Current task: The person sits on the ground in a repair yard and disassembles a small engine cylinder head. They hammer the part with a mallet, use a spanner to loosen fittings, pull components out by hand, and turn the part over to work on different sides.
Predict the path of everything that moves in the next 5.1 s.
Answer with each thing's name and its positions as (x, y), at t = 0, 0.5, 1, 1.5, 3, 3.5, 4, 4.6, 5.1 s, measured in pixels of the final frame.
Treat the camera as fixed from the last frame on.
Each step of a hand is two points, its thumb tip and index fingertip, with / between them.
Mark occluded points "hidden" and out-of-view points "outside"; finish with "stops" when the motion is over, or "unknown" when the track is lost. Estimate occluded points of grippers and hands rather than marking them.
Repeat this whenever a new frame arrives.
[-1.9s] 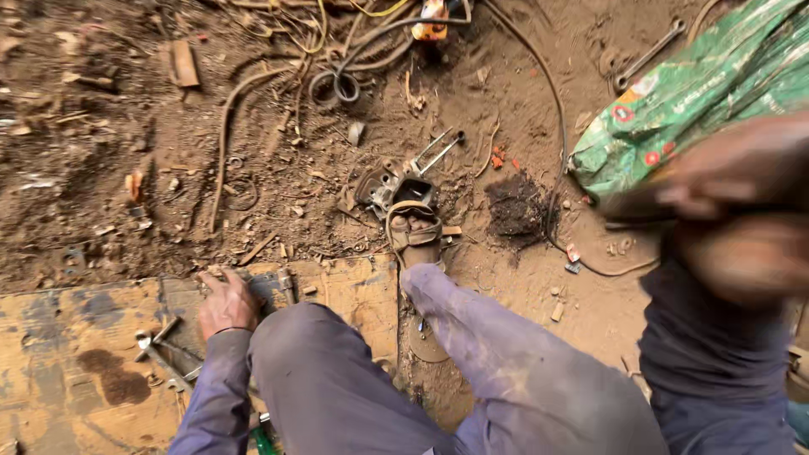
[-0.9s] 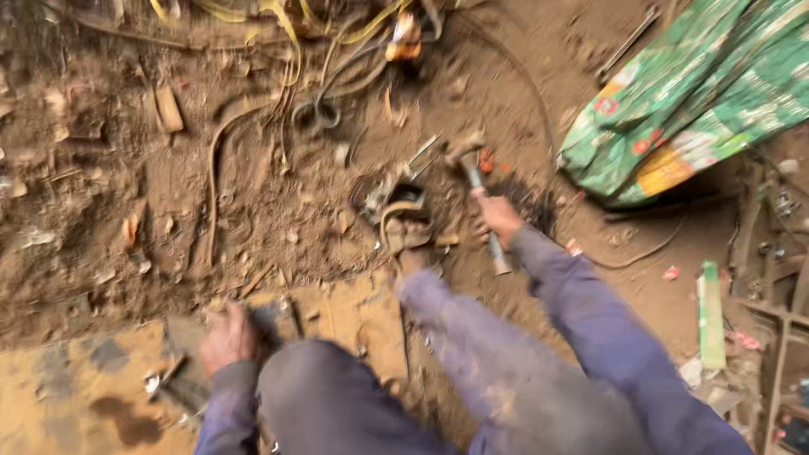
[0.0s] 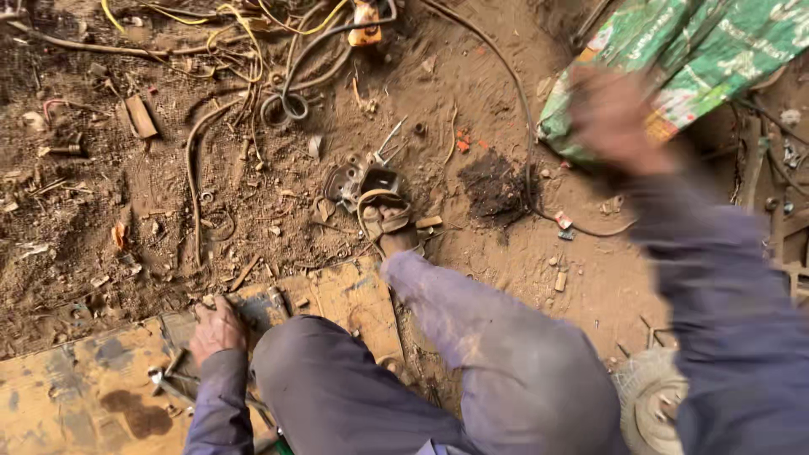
metal-headed mallet: (433, 156) (438, 168) (485, 230) (485, 244) (444, 156) (469, 167) (474, 174) (482, 168) (482, 168)
small engine cylinder head: (360, 185) (360, 185) (360, 185) (358, 186) (371, 190) (371, 186) (367, 191) (386, 221) (395, 228)
long bent metal stud: (400, 154) (400, 154) (400, 154) (400, 154) (400, 154) (400, 154) (400, 154) (419, 190) (435, 221)
left hand: (225, 300)/(215, 286) (237, 309)/(219, 278) (285, 274)/(255, 254) (383, 196)/(366, 154) (367, 165)/(358, 131) (392, 176)/(367, 137) (365, 192)/(350, 153) (365, 232)/(365, 200) (370, 244)/(372, 213)
right hand: (563, 83)/(573, 113) (426, 196)/(450, 210) (466, 238)/(482, 247) (398, 211)/(414, 200) (443, 170)/(448, 175) (451, 170)/(465, 180) (466, 191)/(467, 208) (433, 216)/(431, 194) (443, 215)/(448, 208)

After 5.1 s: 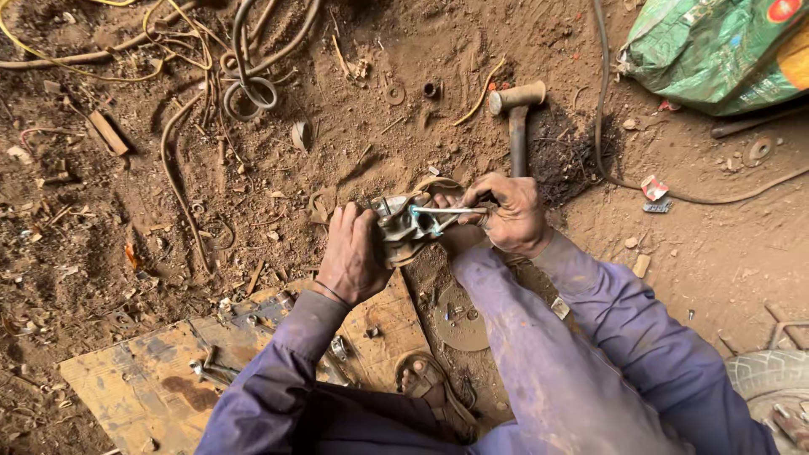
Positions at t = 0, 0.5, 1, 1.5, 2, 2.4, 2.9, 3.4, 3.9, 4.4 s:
small engine cylinder head: (401, 229) (399, 223) (366, 203) (353, 202) (360, 201) (351, 203) (345, 208) (344, 206) (345, 206) (341, 166)
long bent metal stud: (447, 221) (452, 204) hidden hidden hidden hidden hidden hidden hidden (340, 215)
left hand: (377, 243)/(372, 211) (393, 238)/(373, 202) (390, 225)/(363, 186) (349, 204)/(346, 198) (336, 198)/(336, 193) (312, 181)/(315, 185) (339, 233)/(326, 247) (360, 230)/(346, 213) (300, 190)/(298, 195) (344, 201)/(318, 114)
right hand: (463, 207)/(470, 199) (449, 204)/(457, 187) (378, 208)/(388, 199) (369, 208)/(370, 198) (363, 229)/(379, 169) (357, 226)/(360, 186) (349, 240)/(355, 189) (342, 236)/(354, 184) (343, 235)/(354, 195) (371, 173)/(345, 168)

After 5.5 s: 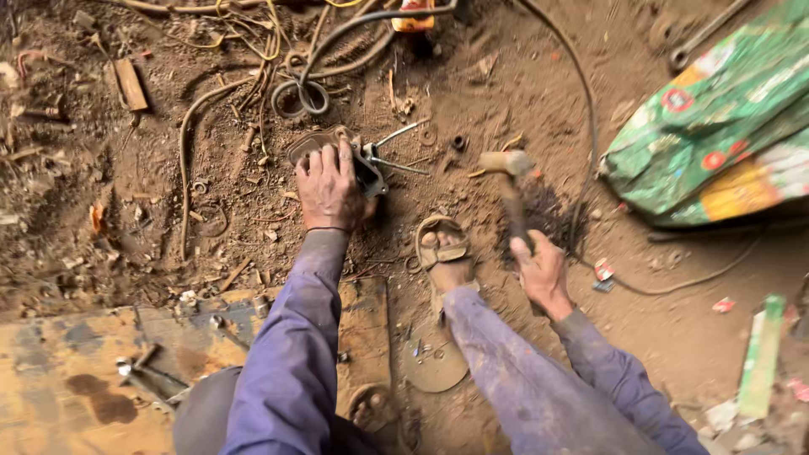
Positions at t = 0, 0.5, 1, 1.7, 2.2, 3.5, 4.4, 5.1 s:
metal-headed mallet: (512, 200) (471, 153) (678, 185) (725, 240) (757, 212) (482, 198) stops
small engine cylinder head: (348, 167) (346, 165) (362, 175) (369, 158) (395, 168) (405, 227) (410, 242) (391, 217)
long bent metal stud: (401, 166) (401, 166) (401, 166) (401, 166) hidden hidden (359, 228) (351, 223)
left hand: (374, 191)/(338, 135) (373, 179)/(352, 119) (378, 160)/(362, 118) (411, 170)/(375, 116) (421, 183)/(392, 127) (364, 202)/(348, 151) (321, 209)/(317, 217) (317, 219)/(306, 241)
right hand: (503, 228)/(510, 231) (453, 184)/(465, 183) outside/(739, 185) (551, 180)/(540, 188) outside (402, 264)/(417, 195) (412, 277)/(415, 210) (387, 224)/(398, 192)

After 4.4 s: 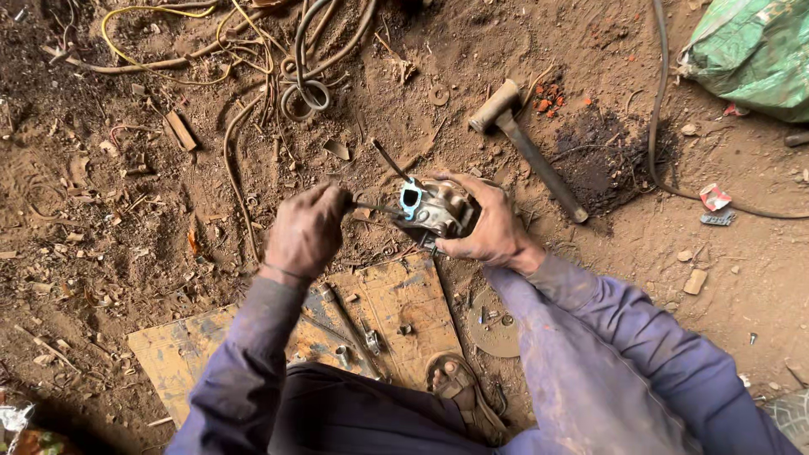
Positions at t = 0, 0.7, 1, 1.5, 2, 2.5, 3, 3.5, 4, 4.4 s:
small engine cylinder head: (436, 211) (421, 189) (410, 188) (406, 198) (403, 196) (403, 203) (410, 184) (404, 187) (411, 171) (402, 189)
long bent metal stud: (375, 209) (377, 204) (380, 212) (368, 197) (365, 197) (360, 206) (379, 211) (367, 185) (363, 185) (359, 185)
left hand: (344, 197)/(344, 205) (351, 206)/(347, 229) (370, 233)/(364, 242) (359, 169)/(360, 174) (348, 163)/(358, 164) (336, 174)/(342, 187) (381, 214)/(374, 236) (374, 148)/(370, 172) (337, 152)/(333, 144) (326, 128)/(344, 126)
right hand: (443, 246)/(438, 177) (418, 196)/(423, 161) (410, 198)/(415, 159) (403, 205)/(405, 166) (403, 200)/(402, 161) (403, 212)/(405, 169) (410, 192)/(410, 155) (403, 199)/(412, 158) (416, 185)/(422, 138) (407, 202)/(406, 160)

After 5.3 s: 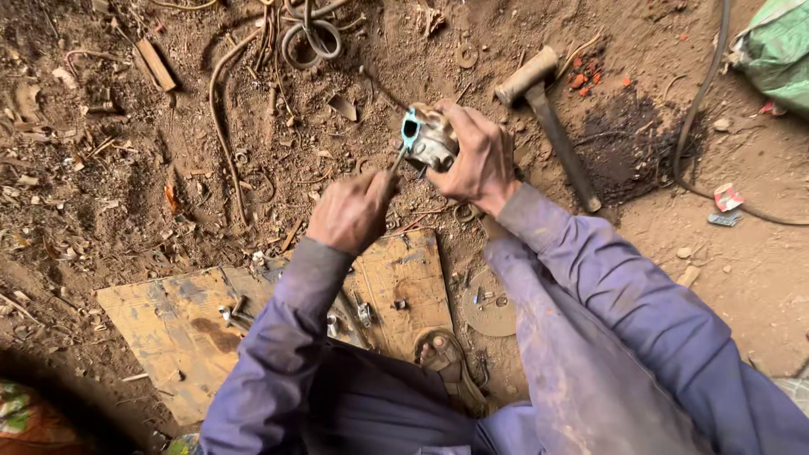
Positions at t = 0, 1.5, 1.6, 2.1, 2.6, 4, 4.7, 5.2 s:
small engine cylinder head: (430, 139) (422, 139) (428, 134) (416, 144) (411, 151) (415, 139) (404, 156) (410, 137)
long bent metal stud: (398, 161) (388, 162) (395, 151) hidden hidden (381, 156) (360, 154) (372, 162)
left hand: (391, 180)/(386, 180) (386, 175)/(369, 194) (392, 167)/(375, 181) (378, 118)/(382, 124) (365, 97)/(375, 101) (379, 148)/(365, 171) (330, 95)/(325, 102) (379, 145)/(355, 172)
right hand: (430, 153)/(439, 106) (426, 154)/(435, 107) (431, 152)/(442, 100) (408, 144)/(414, 115) (412, 153)/(422, 121) (421, 150)/(429, 106) (396, 163)/(409, 114) (413, 145)/(424, 110)

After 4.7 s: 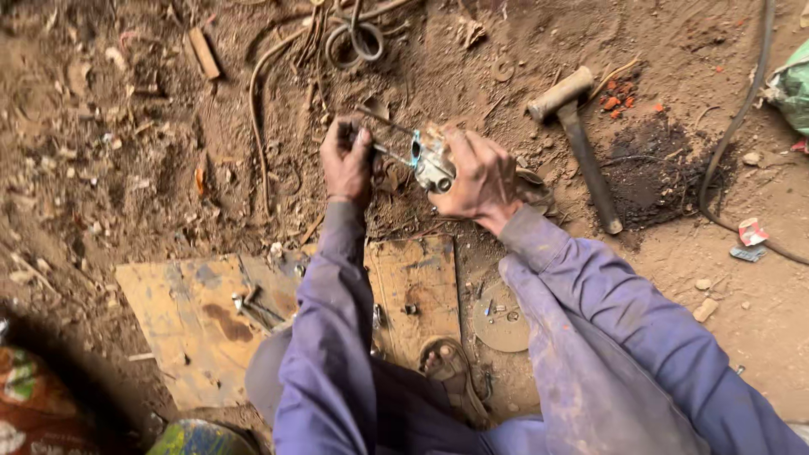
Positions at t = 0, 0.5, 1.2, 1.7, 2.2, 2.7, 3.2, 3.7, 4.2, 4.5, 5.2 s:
small engine cylinder head: (434, 161) (440, 143) (433, 155) (433, 152) (432, 154) (438, 142) (431, 148) (429, 157) (430, 152) (431, 151) (440, 147)
long bent metal stud: (392, 154) (403, 164) (392, 153) (404, 176) (388, 145) (402, 155) (386, 141) (388, 143) (413, 99) (429, 73) (429, 73)
left hand: (371, 95)/(363, 102) (412, 147)/(384, 172) (367, 86)/(384, 104) (404, 155)/(384, 175) (369, 85)/(383, 105) (410, 142)/(384, 163) (369, 82)/(373, 102) (377, 87)/(362, 115) (401, 115)/(378, 138) (409, 124)/(394, 131) (463, 176)/(396, 109)
right hand: (424, 167)/(443, 120) (443, 151)/(456, 118) (434, 164)/(445, 135) (436, 161)/(449, 122) (433, 169)/(449, 123) (438, 151)/(454, 112) (430, 164)/(445, 117) (425, 159)/(436, 124) (426, 156)/(440, 110) (427, 166)/(443, 111) (453, 153)/(478, 118)

